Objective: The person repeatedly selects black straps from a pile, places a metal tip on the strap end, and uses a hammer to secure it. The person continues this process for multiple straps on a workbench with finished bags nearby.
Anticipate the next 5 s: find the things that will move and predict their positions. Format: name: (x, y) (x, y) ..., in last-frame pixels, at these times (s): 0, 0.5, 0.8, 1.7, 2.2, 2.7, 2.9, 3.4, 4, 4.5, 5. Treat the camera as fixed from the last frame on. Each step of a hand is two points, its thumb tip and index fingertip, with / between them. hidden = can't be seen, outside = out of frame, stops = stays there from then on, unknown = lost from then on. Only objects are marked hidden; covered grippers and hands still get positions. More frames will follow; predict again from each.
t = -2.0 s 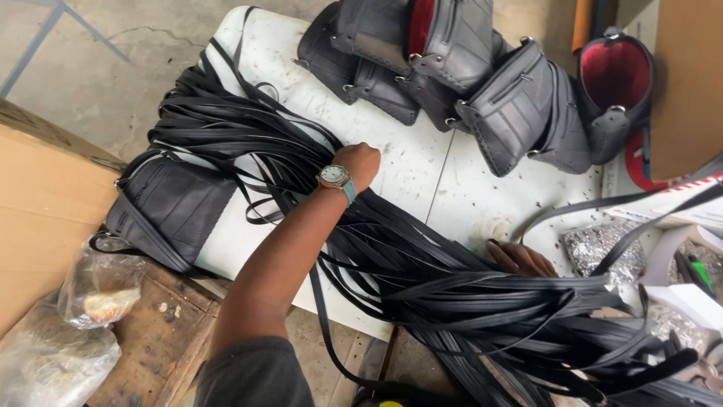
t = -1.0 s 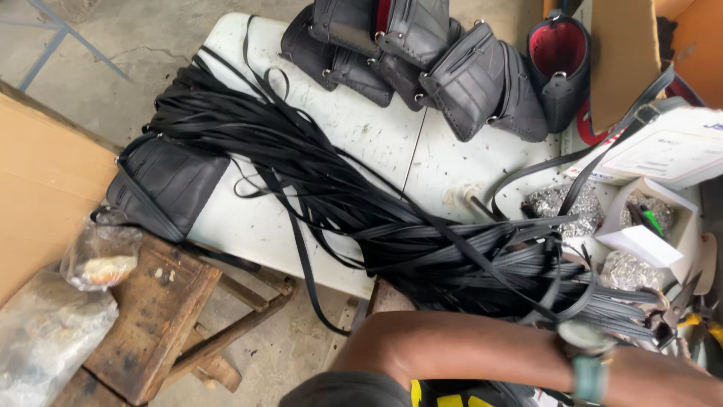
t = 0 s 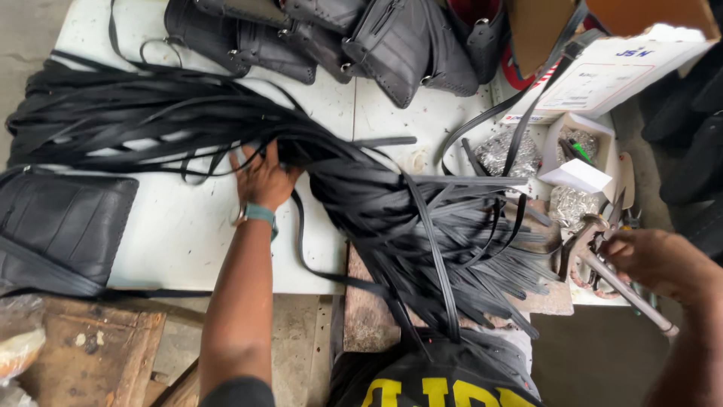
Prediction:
bundle of black straps: (305, 147) (289, 137) (294, 135) (294, 132) (298, 139) (296, 144) (297, 143) (288, 137) (320, 168) (296, 162) (277, 147)
small metal punch: hidden (294, 208) (302, 221) (350, 224) hidden hidden hidden hidden (370, 285) hidden hidden
left hand: (316, 156)/(273, 119) (304, 197)/(287, 176) (316, 204)/(301, 196) (372, 223)/(346, 216) (351, 239)/(326, 248) (422, 277)/(415, 282) (444, 302)/(429, 300) (306, 286)/(291, 271) (380, 292)/(377, 263) (424, 282)/(428, 278) (429, 272)/(433, 267)
right hand: (604, 256)/(594, 244) (356, 249)/(357, 183) (358, 190)/(348, 131) (356, 182)/(354, 135) (354, 182)/(354, 138) (353, 182)/(353, 143) (350, 183)/(351, 143) (378, 138)/(370, 129) (530, 220)/(533, 200) (494, 274)/(506, 237) (458, 101)/(477, 102)

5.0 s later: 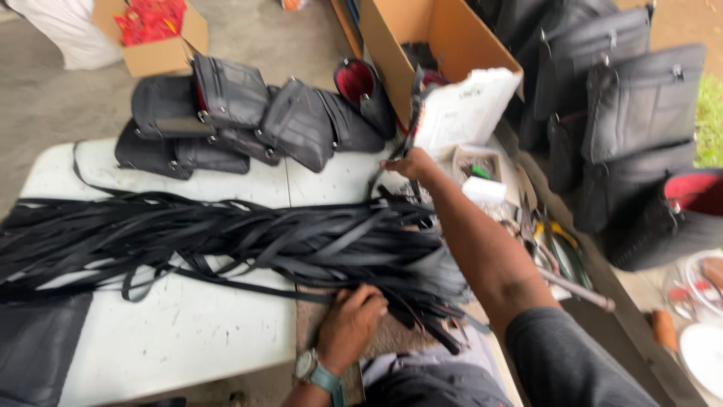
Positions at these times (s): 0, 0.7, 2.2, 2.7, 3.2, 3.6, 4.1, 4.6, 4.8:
bundle of black straps: (220, 235) (220, 235) (243, 238) (232, 231) (242, 227) stops
reddish-brown punching pad: (384, 328) (384, 328) (384, 328) (384, 328) (384, 328) (352, 309) (369, 303) (362, 299) (362, 299)
black strap with buckle: (407, 149) (422, 62) (414, 136) (404, 128) stops
left hand: (383, 311)/(385, 305) (384, 302)/(375, 288) (351, 287)/(349, 245) (337, 248)/(329, 220) (232, 272)/(228, 259) (352, 348)/(343, 306) (375, 353)/(367, 299) (386, 334)/(376, 294) (382, 327)/(375, 293)
right hand: (362, 162)/(383, 159) outside (475, 118)/(463, 97) (387, 288)/(392, 246) (422, 282)/(423, 253) (393, 354)/(382, 324) (461, 331)/(457, 316) (484, 222)/(501, 192) (489, 208)/(495, 194)

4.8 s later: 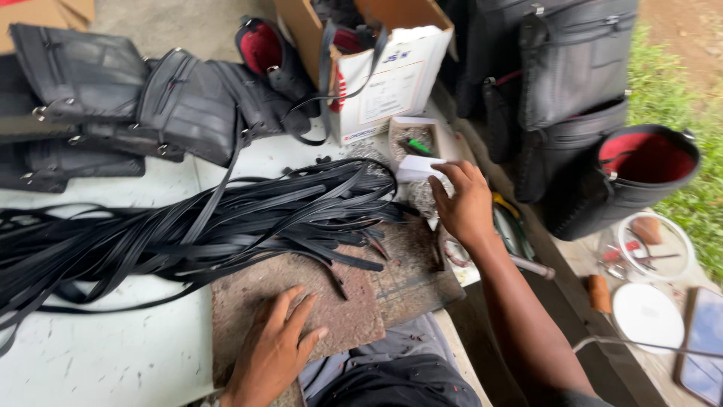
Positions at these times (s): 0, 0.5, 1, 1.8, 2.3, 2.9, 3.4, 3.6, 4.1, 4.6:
small metal punch: hidden (327, 285) (339, 307) (295, 312) (268, 314) (301, 298) (298, 291) (304, 309) (313, 319) (321, 329)
single black strap: (323, 266) (289, 260) (296, 277) (340, 303) (308, 294) (314, 310) (314, 296) (311, 284) (326, 305) (310, 303)
left hand: (325, 329)/(314, 291) (327, 295)/(342, 291) (338, 310)/(341, 304) (325, 315)/(325, 295) (267, 320)/(272, 307) (311, 299)/(307, 290) (311, 292)/(303, 280) (320, 313)/(324, 300) (330, 320)/(323, 307) (323, 330)/(323, 313)
right hand: (429, 182)/(433, 165) (420, 141)/(423, 137) (409, 126)/(416, 118) (334, 317)/(338, 291) (343, 313)/(328, 292) (345, 348)/(334, 342) (333, 334)/(322, 320) (341, 302)/(338, 298) (357, 314)/(357, 303) (344, 327)/(343, 312)

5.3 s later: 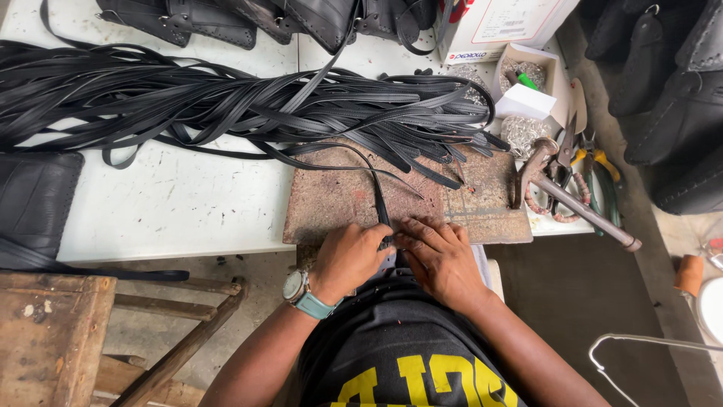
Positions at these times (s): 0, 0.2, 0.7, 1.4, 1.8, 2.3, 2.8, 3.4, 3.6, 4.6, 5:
small metal punch: (385, 242) (384, 232) (387, 187) (382, 176) (383, 173) (348, 173) (380, 167) (370, 167) (373, 171) (388, 161) (390, 165)
single black strap: (381, 209) (379, 201) (378, 161) (383, 154) (384, 156) (386, 166) (385, 151) (388, 163) (387, 164) (391, 181) (387, 157)
single black strap: (395, 177) (395, 177) (395, 156) (395, 117) stops
left hand: (388, 248)/(387, 234) (386, 233)/(388, 232) (400, 198)/(392, 205) (394, 184)/(387, 189) (389, 181)/(384, 189) (356, 180)/(353, 168) (390, 175)/(383, 169) (380, 170)/(372, 164) (384, 176)/(376, 168) (403, 172)/(388, 166) (406, 174)/(391, 174)
right hand: (405, 255)/(399, 237) (406, 252)/(399, 232) (419, 155)/(419, 134) (421, 144)/(421, 135) (396, 222)/(394, 183) (398, 223)/(392, 187) (397, 219)/(394, 182) (401, 224)/(395, 186) (402, 224)/(395, 187) (443, 221)/(436, 211) (552, 211)/(564, 195)

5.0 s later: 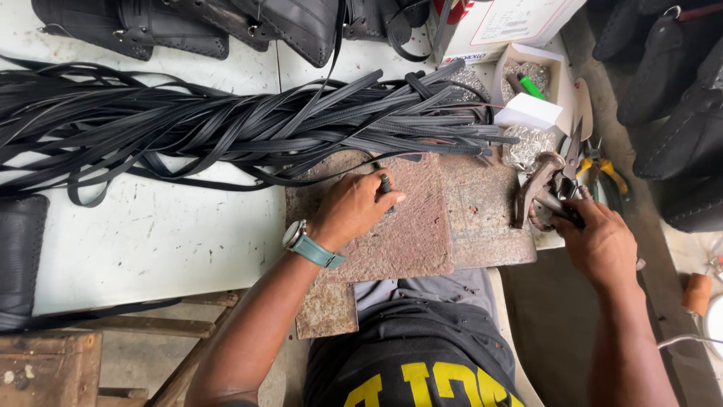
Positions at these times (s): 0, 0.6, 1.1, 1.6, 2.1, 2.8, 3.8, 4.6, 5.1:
metal claw hammer: (559, 206) (654, 117) outside (552, 162) (549, 169) (552, 180) (527, 212) stops
small metal punch: (385, 184) (384, 198) (388, 194) (355, 172) (357, 193) (379, 198) (283, 201) (268, 241) (345, 217)
single black strap: (382, 175) (380, 170) (382, 170) (349, 173) (384, 193) (387, 200) (346, 208) (356, 287) (356, 287)
single black strap: (392, 156) (392, 156) (392, 156) (392, 156) (392, 156) (392, 156) (379, 185) (375, 206) (386, 256)
left hand: (403, 194)/(386, 193) (402, 198)/(391, 197) (403, 200)/(392, 190) (336, 145)/(350, 158) (380, 200)/(379, 206) (394, 194)/(390, 207) (295, 207)/(302, 202) (287, 245)/(282, 244) (362, 218)/(349, 188)
right hand: (554, 221)/(567, 203) (591, 146)/(606, 145) (661, 136)/(688, 117) (553, 182)/(566, 160) (532, 193)/(551, 181) (543, 199)/(555, 183) (408, 200)/(409, 186) (411, 226)/(406, 214) (343, 156)/(344, 150)

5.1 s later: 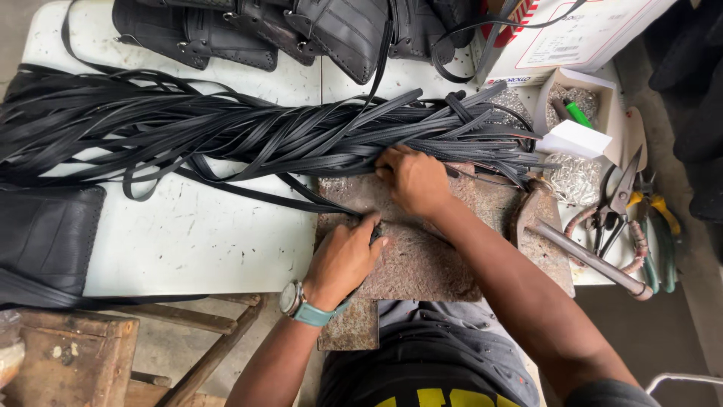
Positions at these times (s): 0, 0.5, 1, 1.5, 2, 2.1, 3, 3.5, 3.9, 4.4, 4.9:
small metal punch: (375, 232) (348, 191) (330, 167) (420, 231) (372, 207) (364, 207) (439, 244) (434, 240) (432, 242) (410, 231) (407, 227)
single black strap: (412, 226) (412, 226) (412, 226) (412, 226) (412, 226) (456, 288) (470, 296) (455, 298) (451, 305) (439, 290) (426, 282)
single black strap: (384, 170) (409, 238) (413, 225) (446, 235) (434, 241) stops
left hand: (392, 234)/(381, 203) (359, 195)/(350, 176) (353, 188)/(350, 169) (421, 240)/(422, 221) (395, 222)/(391, 198) (386, 222)/(385, 201) (439, 262)/(431, 248) (437, 260)/(422, 251) (432, 258)/(417, 254) (415, 248)/(409, 237) (409, 251)/(403, 235)
right hand: (378, 170)/(380, 164) (446, 241)/(444, 237) (441, 228)/(434, 220) (463, 239)/(455, 227) (436, 275)/(443, 248) (429, 291)/(432, 264) (456, 308)/(453, 289) (442, 312)/(433, 272) (442, 313)/(433, 277) (441, 310)/(429, 271) (444, 308)/(423, 266)

